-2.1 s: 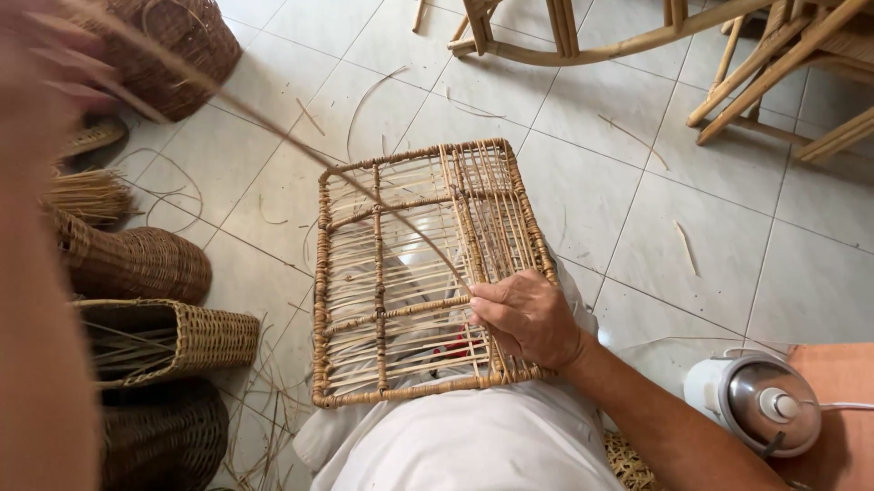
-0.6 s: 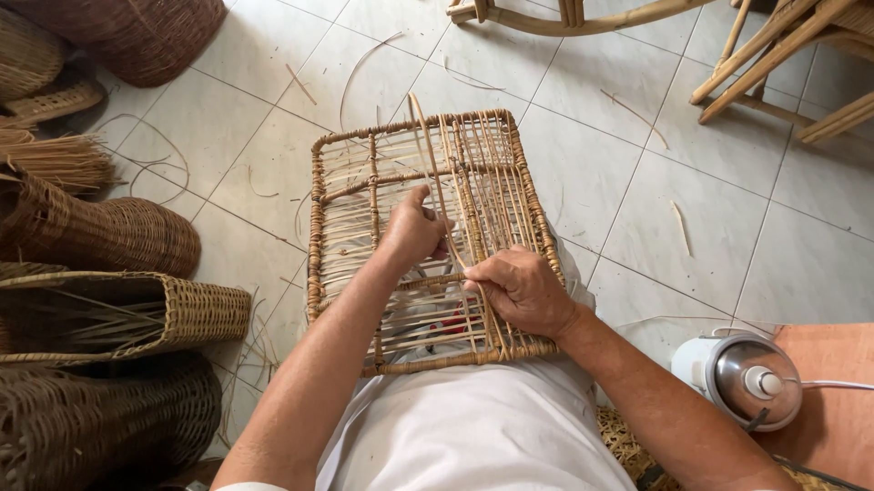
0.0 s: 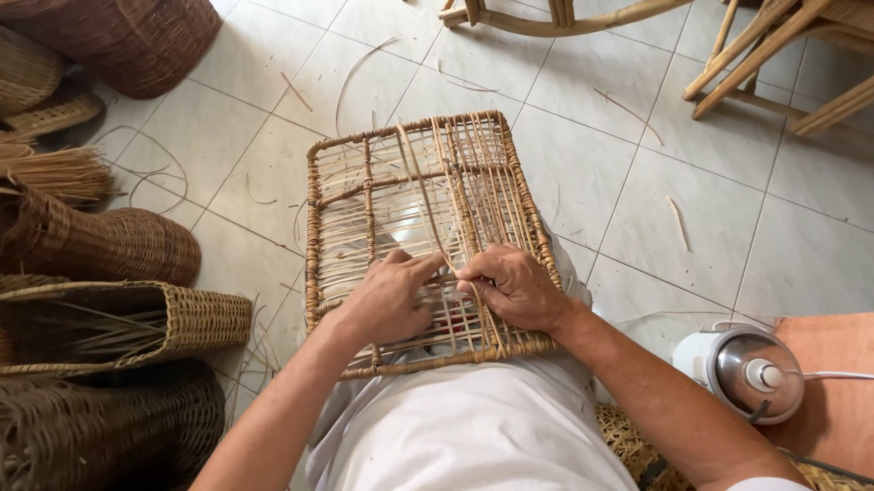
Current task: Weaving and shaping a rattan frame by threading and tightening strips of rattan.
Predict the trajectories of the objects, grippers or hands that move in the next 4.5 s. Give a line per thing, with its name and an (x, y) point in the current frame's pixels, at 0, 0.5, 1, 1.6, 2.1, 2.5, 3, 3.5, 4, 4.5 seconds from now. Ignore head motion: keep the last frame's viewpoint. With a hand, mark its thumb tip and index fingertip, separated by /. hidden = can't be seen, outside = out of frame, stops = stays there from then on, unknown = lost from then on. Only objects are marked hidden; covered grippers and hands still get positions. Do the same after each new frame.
long thin rattan weaving strip: (423, 198) (395, 232) (407, 232) (437, 221) (527, 404) (547, 424) (553, 213) (624, 240) (526, 413) (527, 411)
left hand: (426, 304)/(442, 270) (453, 294)/(445, 280) (473, 345)/(458, 329) (480, 348)/(472, 346) (474, 341)/(462, 347) (470, 328)/(460, 334) (473, 327)/(459, 316) (464, 309)/(468, 278) (462, 286)/(464, 282) (463, 282)/(460, 276)
right hand: (460, 287)/(463, 281) (455, 301)/(456, 297) (454, 296)/(456, 294) (602, 267)/(594, 253) unknown

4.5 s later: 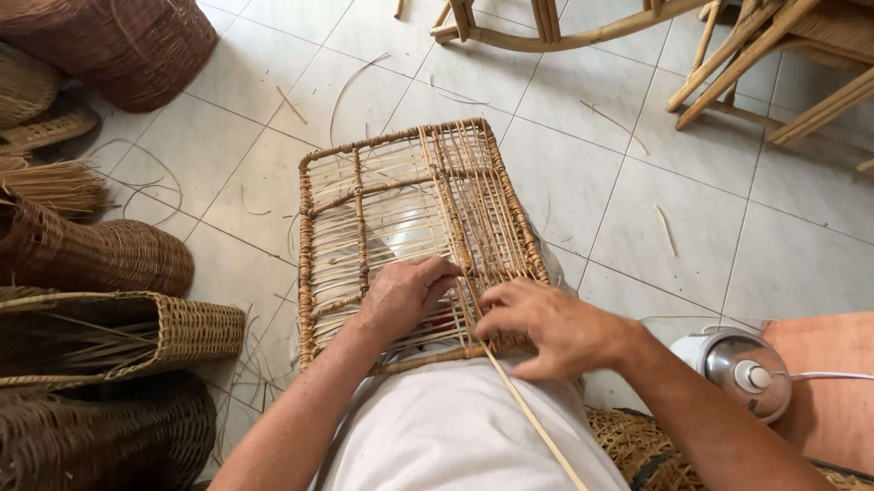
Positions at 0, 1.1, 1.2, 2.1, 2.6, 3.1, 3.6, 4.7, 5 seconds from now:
long thin rattan weaving strip: (523, 406) (445, 196) (428, 164) (444, 132) (415, 199) (427, 150) (449, 139) (485, 169) (490, 171)
left hand: (458, 280)/(455, 275) (462, 294)/(452, 273) (463, 296)/(452, 277) (457, 293)/(453, 285) (452, 271)/(442, 278) (442, 233)/(437, 236) (453, 227)/(453, 226) (450, 285)/(454, 286) (453, 285)/(456, 281)
right hand: (517, 357)/(477, 335) (488, 346)/(499, 366) (486, 352)/(506, 375) (429, 155)/(446, 186) (449, 183)/(444, 195) (459, 217)/(451, 218) (444, 250)/(450, 248) (464, 269)/(468, 284) (469, 266)/(467, 287)

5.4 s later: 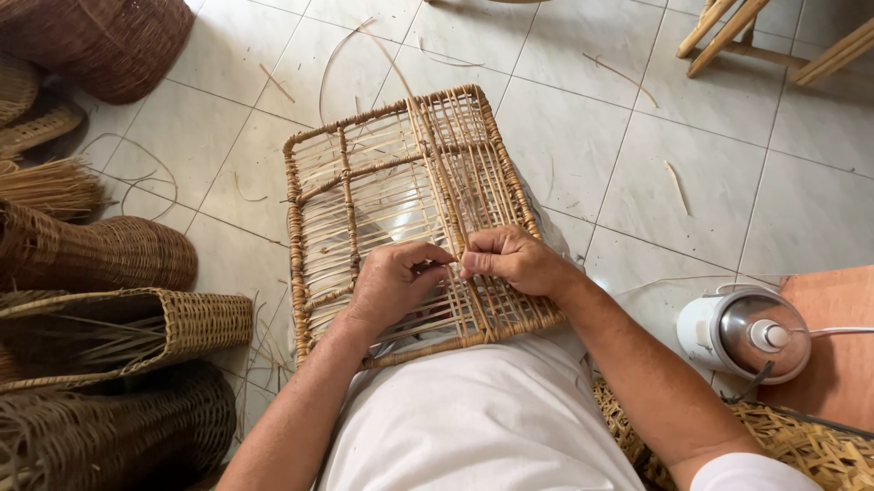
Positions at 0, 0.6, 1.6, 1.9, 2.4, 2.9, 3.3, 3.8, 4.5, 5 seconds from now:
rectangular woven rattan frame: (410, 224) (408, 224) (402, 233) (409, 236) (414, 230) (389, 208) (377, 222) (391, 206) (409, 239) (412, 210)
long thin rattan weaving strip: (429, 136) (425, 143) (403, 159) (392, 101) (387, 80) (346, 52) (358, 61) (363, 58) (398, 105) (542, 96)
left hand: (444, 275)/(443, 262) (445, 275)/(445, 265) (418, 205)/(414, 209) (400, 144)/(396, 146) (396, 107)/(391, 110) (352, 43)/(347, 55) (361, 57)/(348, 59) (359, 38)/(356, 45) (403, 100)/(395, 106) (433, 139)/(443, 125)
right hand: (461, 258)/(468, 281) (459, 261)/(470, 284) (448, 172)/(456, 157) (460, 168)/(485, 138) (482, 152)/(504, 138) (563, 143)/(564, 94) (572, 156)/(645, 58) (496, 123)/(530, 83) (441, 229)/(448, 216) (477, 210)/(476, 221)

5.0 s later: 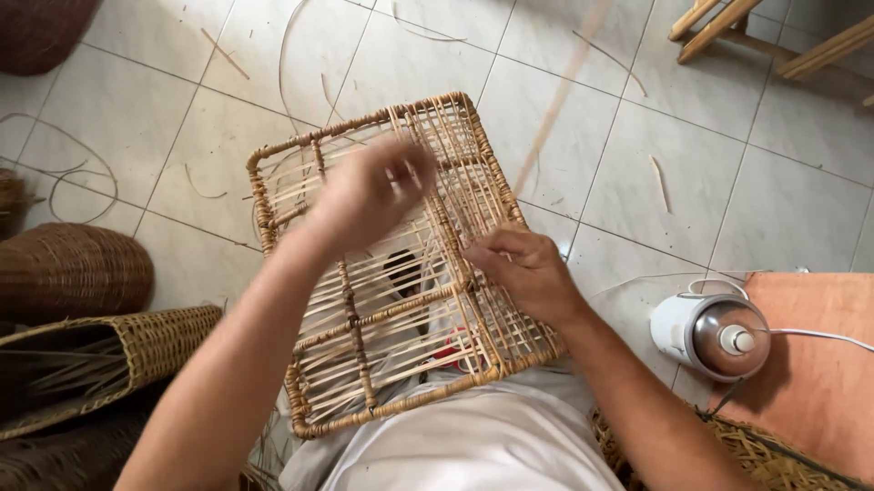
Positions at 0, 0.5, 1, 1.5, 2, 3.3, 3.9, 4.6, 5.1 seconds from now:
rectangular woven rattan frame: (396, 259) (394, 257) (398, 263) (397, 266) (406, 285) (413, 283) (400, 258) (405, 280) (406, 277)
long thin rattan weaving strip: (544, 130) (662, 250) (618, 235) (578, 197) (560, 239) (431, 246) (421, 205) (209, 285) (386, 208)
left hand: (418, 182)/(431, 166) (466, 328)/(452, 319) (456, 341)/(457, 312) (458, 337)/(457, 328) (456, 400)/(441, 391) outside (429, 286)/(445, 250) (445, 369)/(448, 362) (443, 356)/(443, 353)
right hand: (470, 258)/(469, 268) (506, 354)/(503, 346) (493, 363)/(496, 364) (495, 359)/(492, 357) (500, 320)/(457, 285) (449, 316)/(447, 299) (423, 282)/(447, 278) (457, 329)/(455, 317) (456, 331)/(458, 315)

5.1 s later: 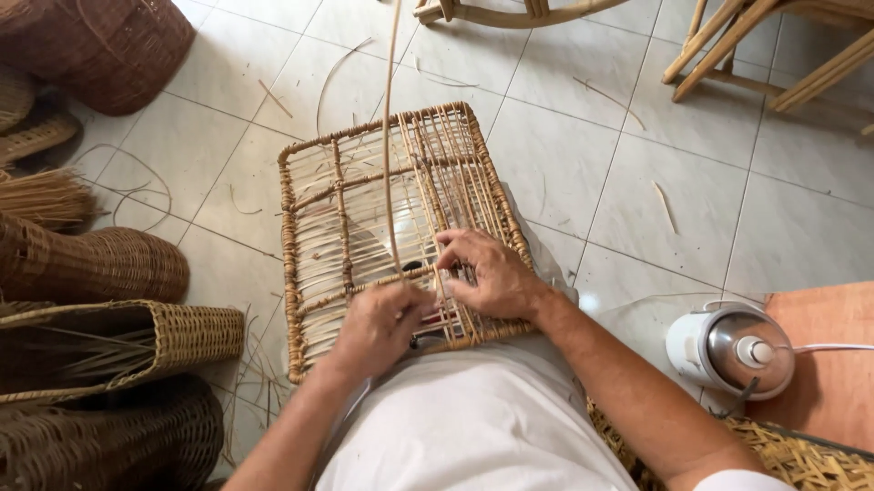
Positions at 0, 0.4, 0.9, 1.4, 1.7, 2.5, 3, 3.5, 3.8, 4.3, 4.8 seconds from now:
rectangular woven rattan frame: (402, 235) (404, 234) (405, 230) (405, 237) (401, 201) (381, 270) (378, 264) (383, 262) (386, 265) (381, 278) (371, 289)
long thin rattan weaving strip: (388, 170) (392, 120) (397, 110) (398, 119) (397, 50) (383, 76) (394, 74) (393, 63) (375, 43) (366, 28) (364, 37)
left hand: (429, 306)/(430, 304) (414, 177)/(410, 176) (405, 142)/(399, 140) (401, 127)/(397, 130) (404, 59)/(395, 53) (405, 117)/(397, 120) (396, 112)/(397, 118) (400, 111)/(396, 119) (394, 109)/(385, 107) (400, 109)/(381, 110) (396, 141)/(365, 108)
right hand: (443, 288)/(446, 275) (448, 280)/(442, 269) (460, 278)/(446, 252) (519, 243)/(530, 214) (543, 217)/(539, 190) (420, 215)/(412, 13) (408, 209)/(399, 12) (410, 201)/outside (416, 196)/(403, 1) (373, 44)/outside (352, 34)/(369, 36)

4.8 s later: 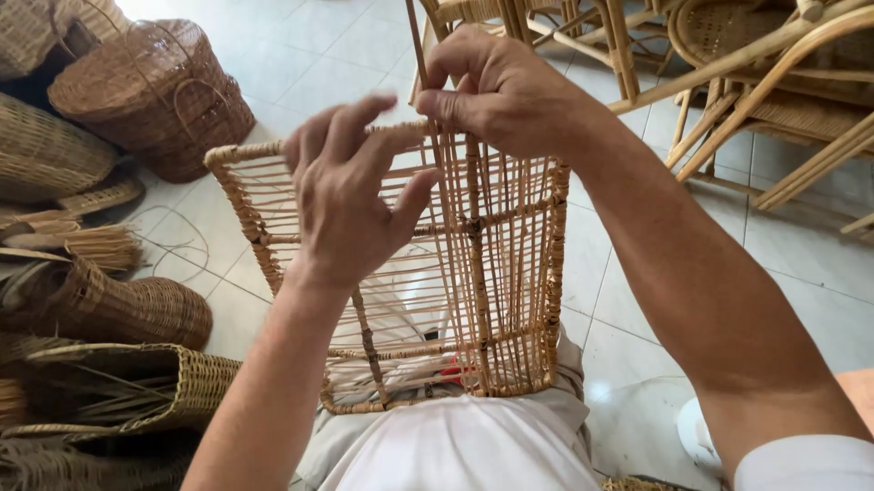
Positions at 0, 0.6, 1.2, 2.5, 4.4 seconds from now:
rectangular woven rattan frame: (410, 280) (413, 270) (416, 275) (415, 272) (430, 270)
long thin rattan weaving strip: (426, 102) (436, 116) (444, 112) (436, 115) (438, 26)
left hand: (441, 168)/(420, 147) (457, 237)/(439, 222) (462, 238)/(438, 223) (460, 224)/(445, 222) outside
right hand: (419, 99)/(429, 102) (430, 90)/(430, 95) (434, 92)/(441, 95) (469, 169)/(472, 76) (452, 223)/(476, 87)

